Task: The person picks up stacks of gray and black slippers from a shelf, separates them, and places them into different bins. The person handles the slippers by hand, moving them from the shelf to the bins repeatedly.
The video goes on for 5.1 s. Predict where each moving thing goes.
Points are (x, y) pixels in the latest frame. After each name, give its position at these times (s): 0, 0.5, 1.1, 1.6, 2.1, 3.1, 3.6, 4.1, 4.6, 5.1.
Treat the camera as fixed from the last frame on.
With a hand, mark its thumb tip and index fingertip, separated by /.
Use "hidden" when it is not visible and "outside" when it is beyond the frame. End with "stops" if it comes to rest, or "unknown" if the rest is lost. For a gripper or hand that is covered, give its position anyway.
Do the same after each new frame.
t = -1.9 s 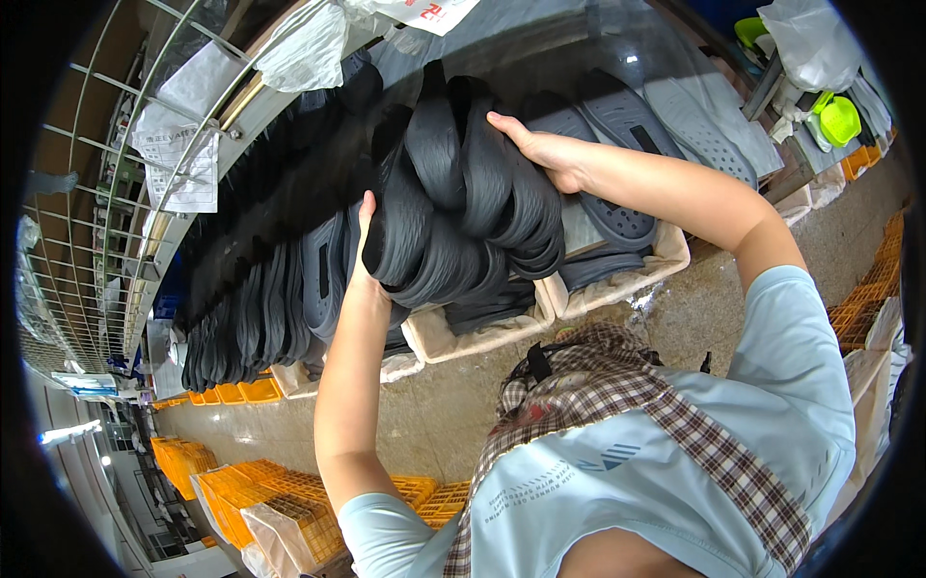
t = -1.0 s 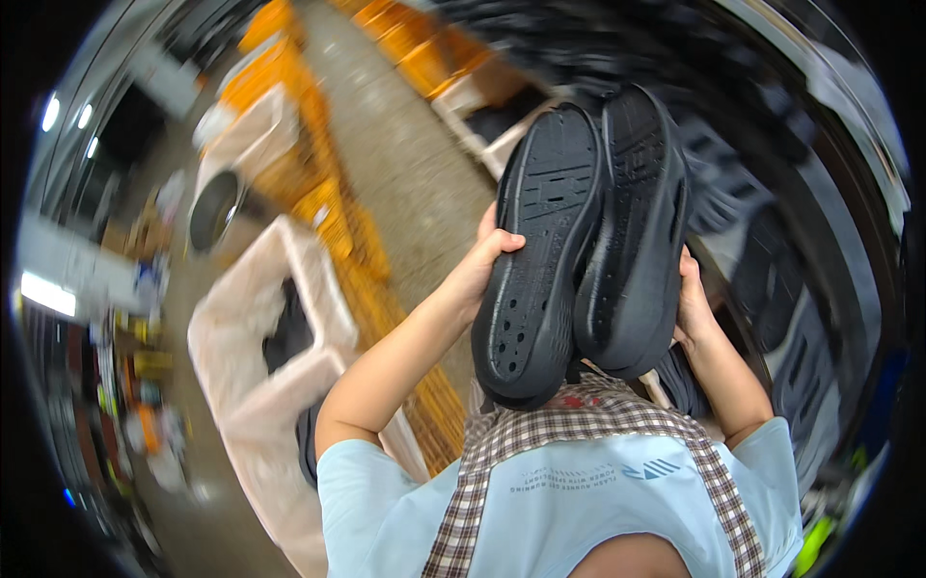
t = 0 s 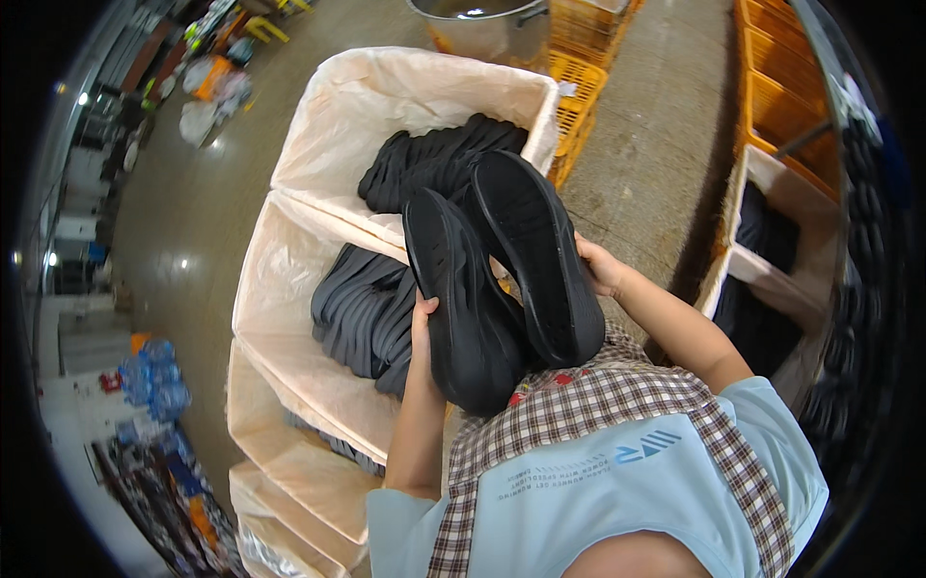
stack of black slipper soles: (460, 306) (433, 286) (444, 253) (446, 250) (437, 264) (486, 269) (483, 289) (505, 294) (443, 272) outside
stack of black slipper soles: (538, 260) (504, 263) (530, 231) (537, 231) (574, 228) (425, 148) (406, 213) (409, 221) (508, 108) (707, 101)
left hand: (435, 301)/(444, 270) (411, 277)/(407, 256) (421, 241)/(419, 225) (425, 236)/(431, 217) (410, 255)/(425, 236) (476, 284)/(462, 278) (391, 290)/(378, 291) (416, 298)/(399, 283) (376, 306)/(386, 285) outside
right hand: (566, 252)/(547, 224) (533, 265)/(508, 249) (523, 134)/(527, 157) (551, 163)/(518, 160) (615, 162)/(592, 154) (503, 153)/(500, 159) (481, 199)/(482, 193) (481, 201)/(507, 191) (600, 135)/(582, 133) (749, 180)/(727, 173)

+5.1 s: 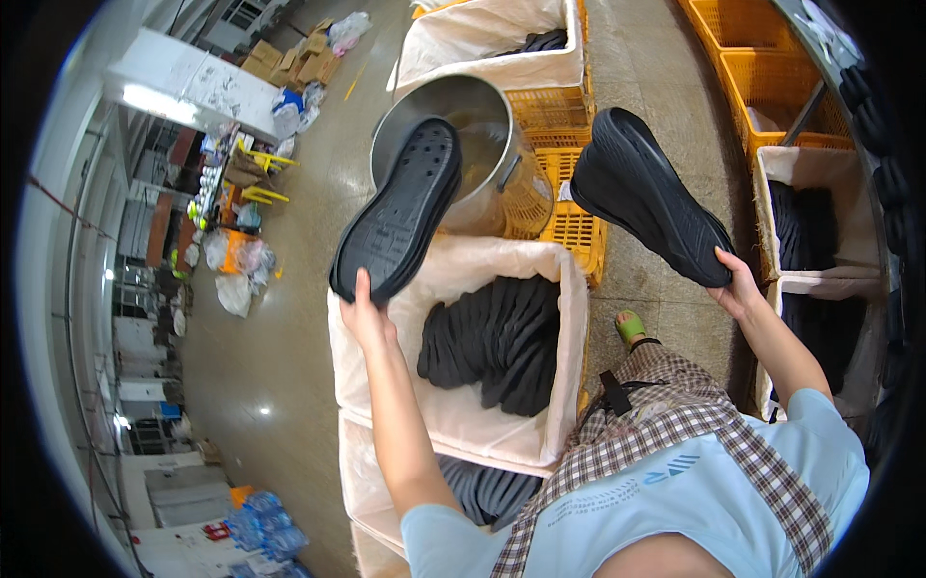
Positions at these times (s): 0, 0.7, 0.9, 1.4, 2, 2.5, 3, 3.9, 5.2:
stack of black slipper soles: (398, 214) (445, 172) (450, 178) (427, 152) (402, 153) (358, 320) (452, 350) (449, 360) hidden
stack of black slipper soles: (648, 195) (693, 211) (696, 219) (686, 203) (688, 218) (665, 211) (624, 244) (627, 240) (382, 373)
left hand: (362, 274)/(353, 270) (426, 180)/(407, 166) (441, 183)/(428, 164) (392, 166)/(381, 139) (360, 169)/(345, 147) (322, 318)/(291, 303) (462, 328)/(456, 322) (451, 351)/(426, 343) (459, 417)/(450, 389)
right hand: (717, 248)/(698, 245) (742, 264)/(726, 265) (741, 270)/(728, 271) (735, 250)/(721, 254) (741, 272)/(724, 271) (733, 261)/(717, 261) (691, 273)/(681, 278) (696, 284)/(685, 290) (490, 421)/(479, 341)

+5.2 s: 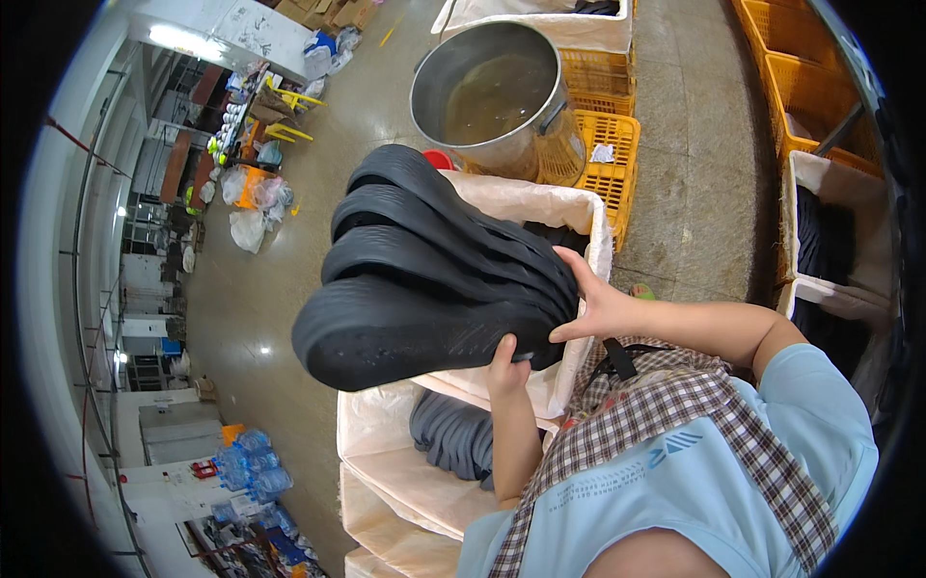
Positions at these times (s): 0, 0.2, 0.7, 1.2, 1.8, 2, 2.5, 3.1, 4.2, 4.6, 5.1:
stack of black slipper soles: (434, 275) (449, 252) (428, 158) (475, 95) (487, 112) (486, 115) (437, 75) (392, 140) (479, 281) hidden hidden
left hand: (509, 337)/(502, 306) (504, 344)/(501, 310) (471, 231)/(439, 207) (447, 120)/(441, 90) (467, 132)/(474, 112) (461, 133)/(467, 114) (393, 108)/(404, 74) (362, 192)/(348, 160) (476, 288)/(456, 266) (456, 282)/(436, 272) (510, 260)/(499, 233)
right hand: (551, 336)/(548, 248) (549, 324)/(555, 234) (572, 263)/(578, 198) (688, 266)/(689, 258) (703, 261)/(704, 256) (703, 267)/(705, 262) (692, 256)/(693, 251) (690, 269)/(689, 266) (689, 295)/(691, 292) (692, 292)/(693, 289) (690, 357)/(692, 352)

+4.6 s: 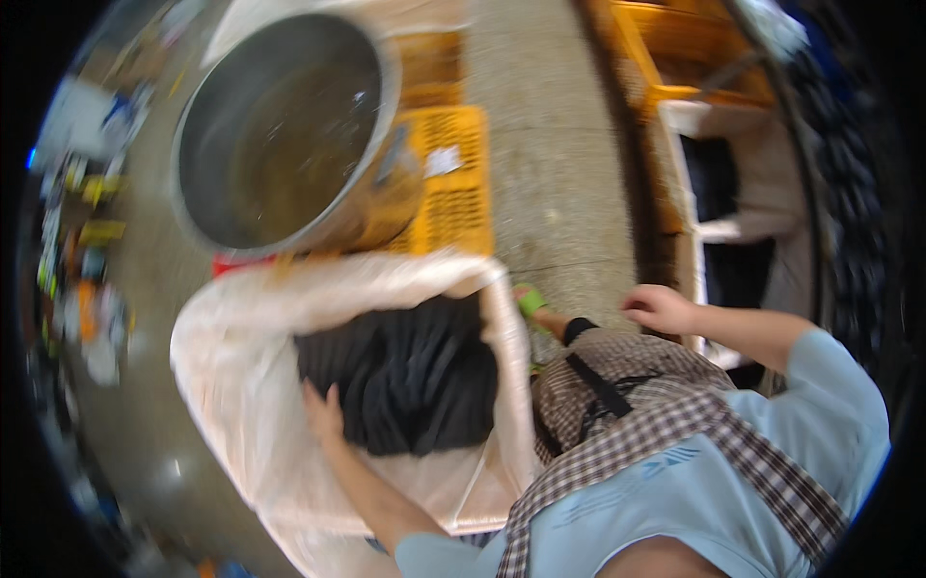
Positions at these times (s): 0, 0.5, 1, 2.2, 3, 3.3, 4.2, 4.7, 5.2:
stack of gray slipper soles: hidden hidden hidden hidden hidden hidden (826, 488) (825, 441) (813, 443)
left hand: (333, 387)/(305, 381) (410, 385)/(378, 353) (622, 424)/(631, 393) (694, 488)/(693, 464) (683, 491)/(687, 468) (673, 494)/(676, 472) (761, 474)/(770, 439) (822, 438)/(817, 402) (799, 437)/(798, 410)
right hand: (631, 317)/(628, 310) (651, 386)/(648, 377) (725, 488)/(724, 476) (827, 423)/(823, 423) (843, 394)/(837, 393) (845, 416)/(840, 412) (822, 519)/(825, 497) (782, 516)/(813, 478) (789, 515)/(819, 464)

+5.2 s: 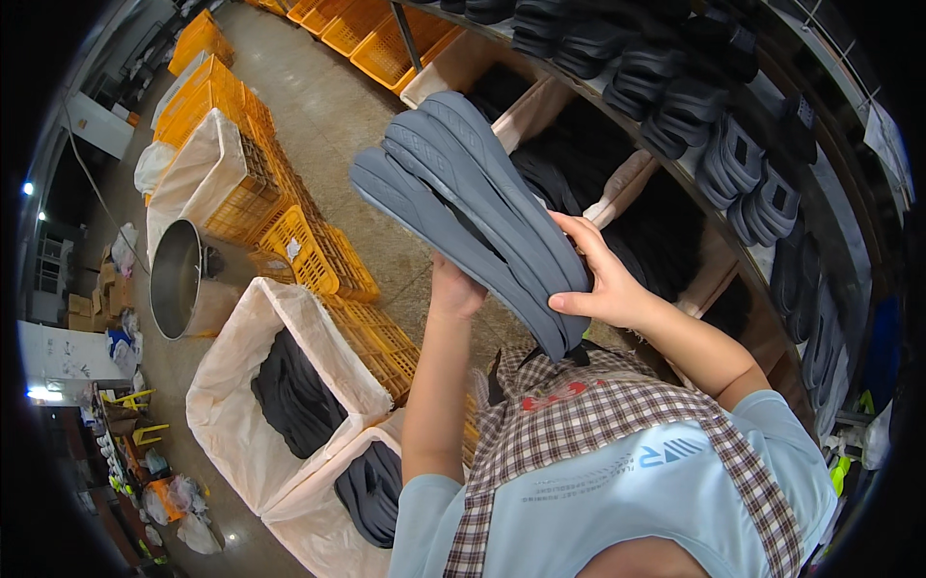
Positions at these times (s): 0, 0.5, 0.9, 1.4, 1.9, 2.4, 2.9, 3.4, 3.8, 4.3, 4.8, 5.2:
stack of gray slipper soles: (475, 217) (487, 210) (512, 201) (522, 227) (524, 235) (546, 245) (591, 228) (590, 225) (556, 215) (547, 213) (522, 223) (473, 272)
small stack of gray slipper soles: (732, 159) (732, 159) (732, 159) (732, 159) (732, 159) (732, 159) (732, 159) (732, 159) (732, 159) (742, 132) (595, 171) (517, 241)
left hand: (458, 230)/(470, 207) (481, 237)/(469, 212) (504, 243)/(493, 206) (498, 237)/(505, 213) (506, 250)/(530, 240) (517, 233)/(547, 228) (533, 217)/(527, 186) (542, 229)/(513, 188) (541, 248)/(488, 206) (541, 241)/(483, 211) (546, 237)/(484, 215) (487, 292)/(428, 268)
right hand: (551, 306)/(548, 213) (559, 287)/(555, 214) (570, 288)/(558, 209) (602, 236)/(570, 211) (607, 256)/(572, 218) (607, 250)/(579, 228) (625, 225)/(589, 227) (624, 230)/(587, 222) (677, 166)/(702, 125) (755, 156)/(767, 121) (640, 320)/(638, 283) (547, 209)/(548, 193)

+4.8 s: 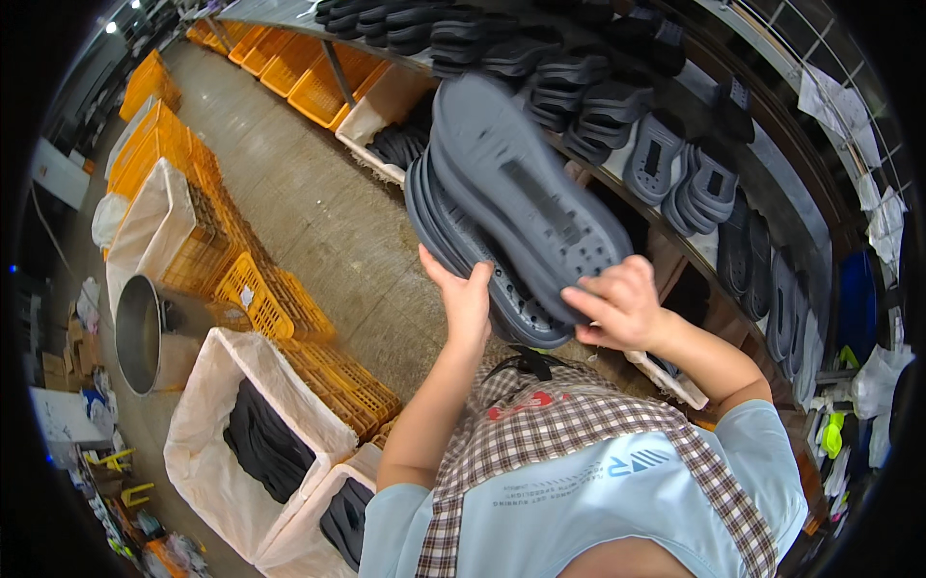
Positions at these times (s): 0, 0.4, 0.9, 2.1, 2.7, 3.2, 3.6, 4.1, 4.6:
stack of gray slipper soles: (460, 253) (417, 305) (397, 334) (379, 345) (127, 350) (155, 337) (156, 337) (124, 349) (129, 345)
small stack of gray slipper soles: (524, 195) (456, 270) (439, 294) (380, 334) (135, 350) (165, 339) (165, 339) (133, 351) (137, 348)
left hand: (484, 263)/(424, 249) (433, 322)/(375, 305) (415, 351)/(360, 338) (355, 413)/(336, 378) (140, 393)/(118, 388) (166, 373)/(145, 364) (165, 371)/(147, 360) (112, 377)/(103, 356) (107, 373)/(104, 354)
right hand: (583, 326)/(575, 291) (482, 236)/(482, 222) (435, 260)/(414, 289) (343, 234)/(350, 242) (356, 255)/(362, 255) (402, 273)/(410, 272) (405, 283)/(412, 281) (420, 285)/(426, 283) (461, 296)/(466, 293)

